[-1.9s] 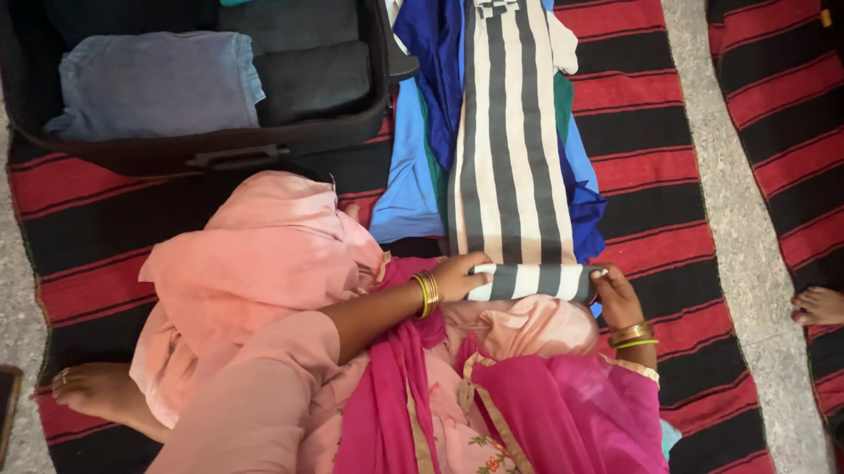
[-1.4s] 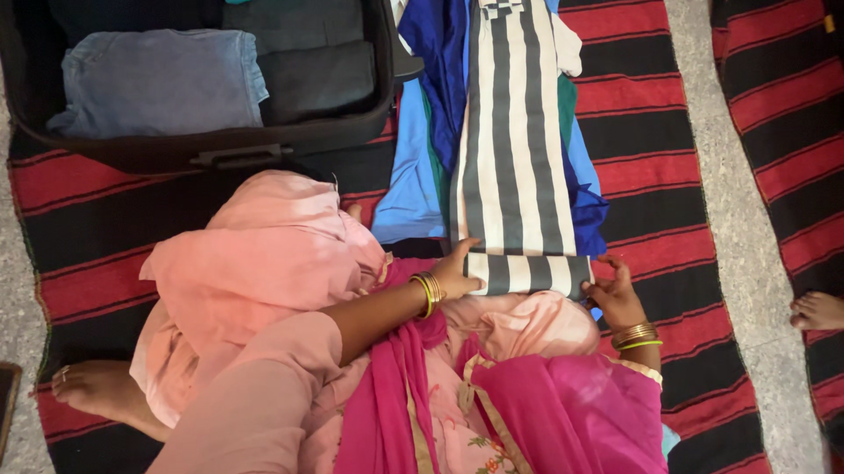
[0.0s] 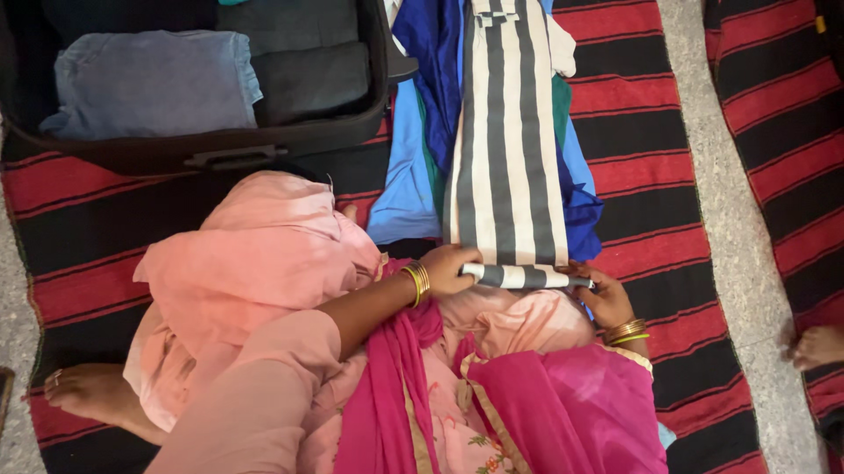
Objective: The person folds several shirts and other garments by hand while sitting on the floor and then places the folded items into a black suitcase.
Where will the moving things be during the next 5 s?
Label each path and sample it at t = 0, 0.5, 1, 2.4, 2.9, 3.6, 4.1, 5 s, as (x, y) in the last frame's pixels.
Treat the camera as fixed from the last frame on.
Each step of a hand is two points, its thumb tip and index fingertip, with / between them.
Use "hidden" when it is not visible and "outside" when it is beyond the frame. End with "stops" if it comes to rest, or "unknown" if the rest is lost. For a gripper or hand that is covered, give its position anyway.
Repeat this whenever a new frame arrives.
grey and white striped shirt: (508, 155) (505, 139) (506, 144) (510, 137) (509, 137) (508, 137) stops
left hand: (473, 277)/(478, 263) (464, 235)/(455, 218) (467, 250)/(446, 211) (457, 253)/(474, 226) (463, 243)/(470, 232) (455, 231)/(451, 217) (450, 242)/(455, 225) (450, 219)/(430, 198)
right hand: (577, 290)/(570, 278) (569, 235)/(569, 230) (553, 242)/(561, 240) (556, 254)/(555, 234) (558, 248)/(562, 237) (550, 243)/(555, 230) (560, 248)/(558, 235) (549, 233)/(563, 230)

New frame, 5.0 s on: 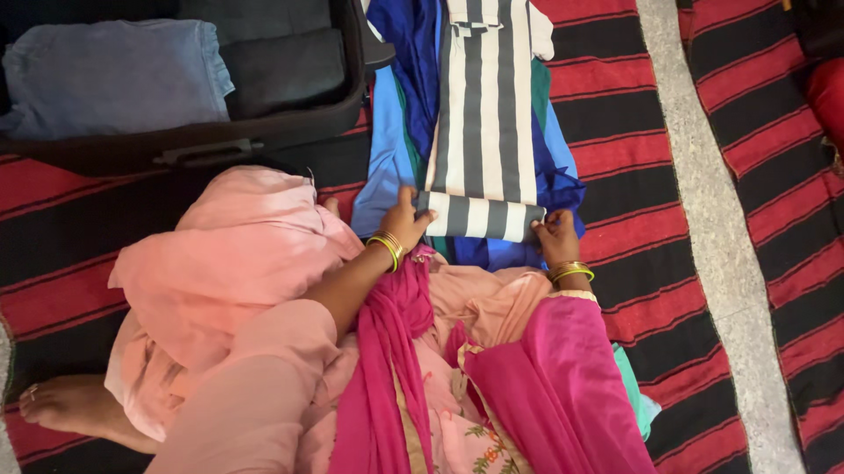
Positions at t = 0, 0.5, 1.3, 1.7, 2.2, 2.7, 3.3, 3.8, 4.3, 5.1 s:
left hand: (436, 213)/(414, 192) (436, 213)/(432, 203) (429, 226)/(430, 204) (429, 225)/(434, 209) (433, 213)/(426, 200) (434, 204)/(424, 192) (431, 201)/(415, 193) (427, 200)/(410, 189) (424, 219)/(435, 205) (424, 219)/(432, 199)
right hand: (535, 222)/(548, 219) (534, 233)/(532, 227) (532, 233)/(533, 212) (539, 231)/(538, 220) (537, 223)/(540, 216) (537, 218)/(540, 208) (530, 219)/(535, 217) (532, 219)/(544, 215) (522, 238)/(532, 222) (524, 235)/(527, 212)

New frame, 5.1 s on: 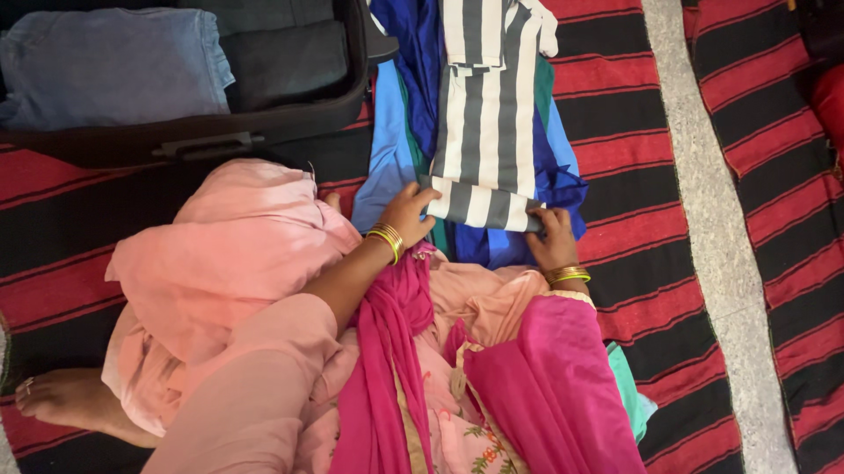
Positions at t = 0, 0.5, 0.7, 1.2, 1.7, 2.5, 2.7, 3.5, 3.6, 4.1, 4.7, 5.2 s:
grey and white striped shirt: (485, 124) (486, 124) (486, 124) (485, 127) (483, 129) (482, 127) (484, 126) (482, 123) (483, 124) (483, 136) (481, 146) (479, 152)
left hand: (430, 217)/(438, 196) (432, 221)/(437, 209) (436, 214)/(439, 199) (439, 200)/(430, 186) (429, 200)/(417, 182) (431, 229)/(435, 193) (428, 229)/(434, 194) (432, 214)/(433, 189) (432, 215)/(434, 191) (437, 211)/(433, 194) (435, 195)/(424, 190) (431, 194)/(413, 189)
right hand: (529, 234)/(532, 210) (536, 231)/(536, 217) (536, 228)/(538, 217) (537, 216)/(545, 208) (526, 214)/(543, 215) (532, 230)/(530, 218) (530, 241)/(532, 210) (528, 226)/(531, 206) (530, 226)/(532, 207) (539, 214)/(547, 206) (536, 208)/(555, 201) (532, 214)/(545, 212)

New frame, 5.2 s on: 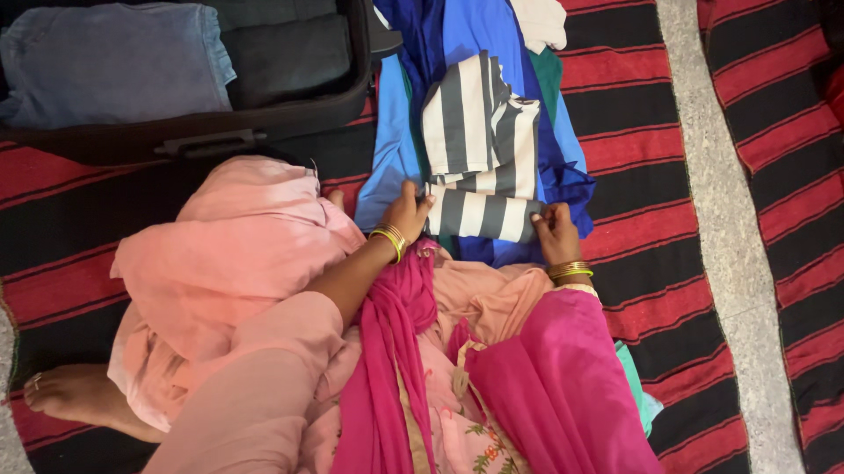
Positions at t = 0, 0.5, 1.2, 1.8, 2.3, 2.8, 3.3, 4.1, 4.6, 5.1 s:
grey and white striped shirt: (481, 154) (481, 154) (481, 155) (473, 172) (473, 174) (472, 171) (471, 167) (472, 181) (473, 198) (473, 197)
left hand: (433, 196)/(415, 190) (438, 218)/(445, 209) (435, 228)/(442, 198) (437, 215)/(427, 191) (438, 218)/(425, 186) (433, 201)/(415, 182) (438, 214)/(434, 190) (431, 209)/(425, 174) (430, 204)/(416, 180) (433, 202)/(423, 177)
right hand: (534, 216)/(547, 214) (525, 225)/(535, 216) (530, 233)/(529, 209) (531, 219)/(547, 204) (532, 216)/(547, 200) (530, 212)/(545, 209) (522, 224)/(528, 199) (526, 222)/(534, 201) (522, 223)/(531, 210) (521, 220)/(527, 214)

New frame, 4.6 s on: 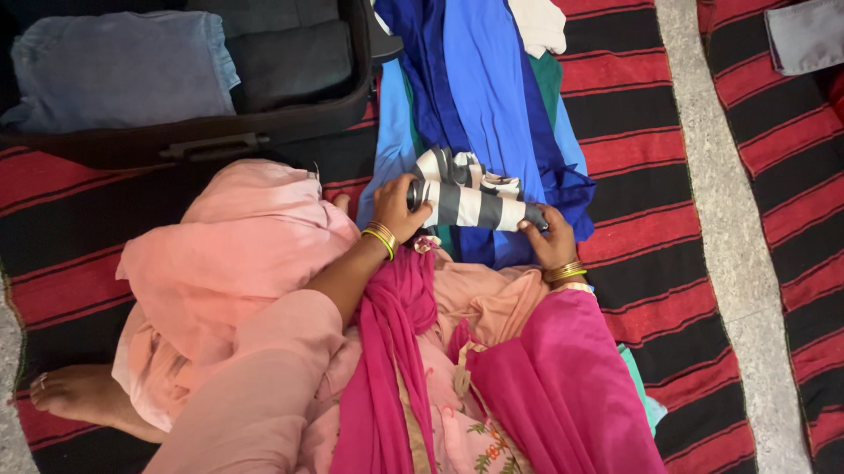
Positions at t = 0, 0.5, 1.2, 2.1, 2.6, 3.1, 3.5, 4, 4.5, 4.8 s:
left hand: (430, 204)/(417, 180) (434, 202)/(423, 177) (427, 170)/(415, 165) (439, 200)/(424, 193) (424, 196)/(416, 189) (450, 216)/(445, 165) (470, 232)/(471, 176) (453, 223)/(463, 169) (452, 222)/(462, 169) (450, 198)/(461, 165)
right hand: (523, 223)/(532, 210) (522, 220)/(527, 214) (523, 187)/(530, 193) (528, 188)/(533, 196) (527, 186)/(534, 194) (530, 195)/(560, 171) (469, 227)/(495, 178) (475, 218)/(508, 173) stops

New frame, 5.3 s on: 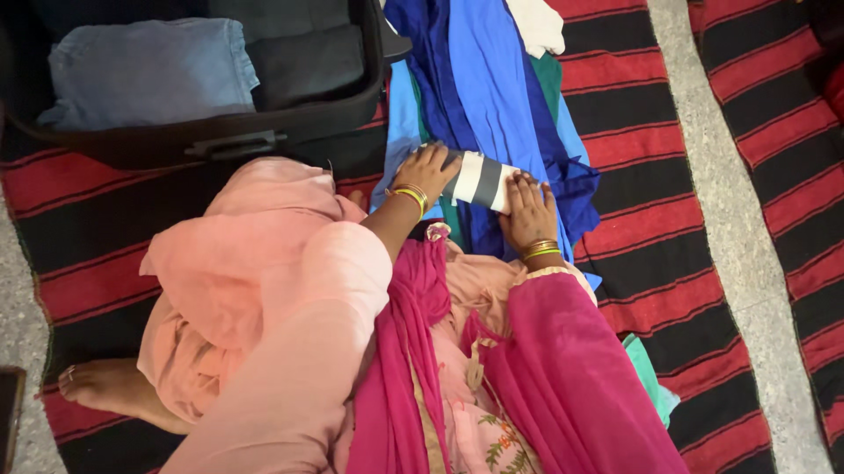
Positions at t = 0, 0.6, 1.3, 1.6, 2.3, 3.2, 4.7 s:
grey and white striped shirt: (476, 179) (478, 191) (469, 223) (464, 222) (465, 220) (430, 190) (327, 176)
left hand: (443, 176)/(456, 158) (432, 202)/(447, 178) (434, 209)/(436, 183) (434, 202)/(430, 188) (435, 198)/(427, 188) (380, 163)/(377, 136) (267, 182)/(231, 138)
right hand: (502, 212)/(511, 176) (508, 211)/(513, 185) (524, 217)/(522, 207) (521, 218)/(516, 209) (520, 215)/(515, 206) (495, 180)/(490, 171) (391, 165)/(407, 120)

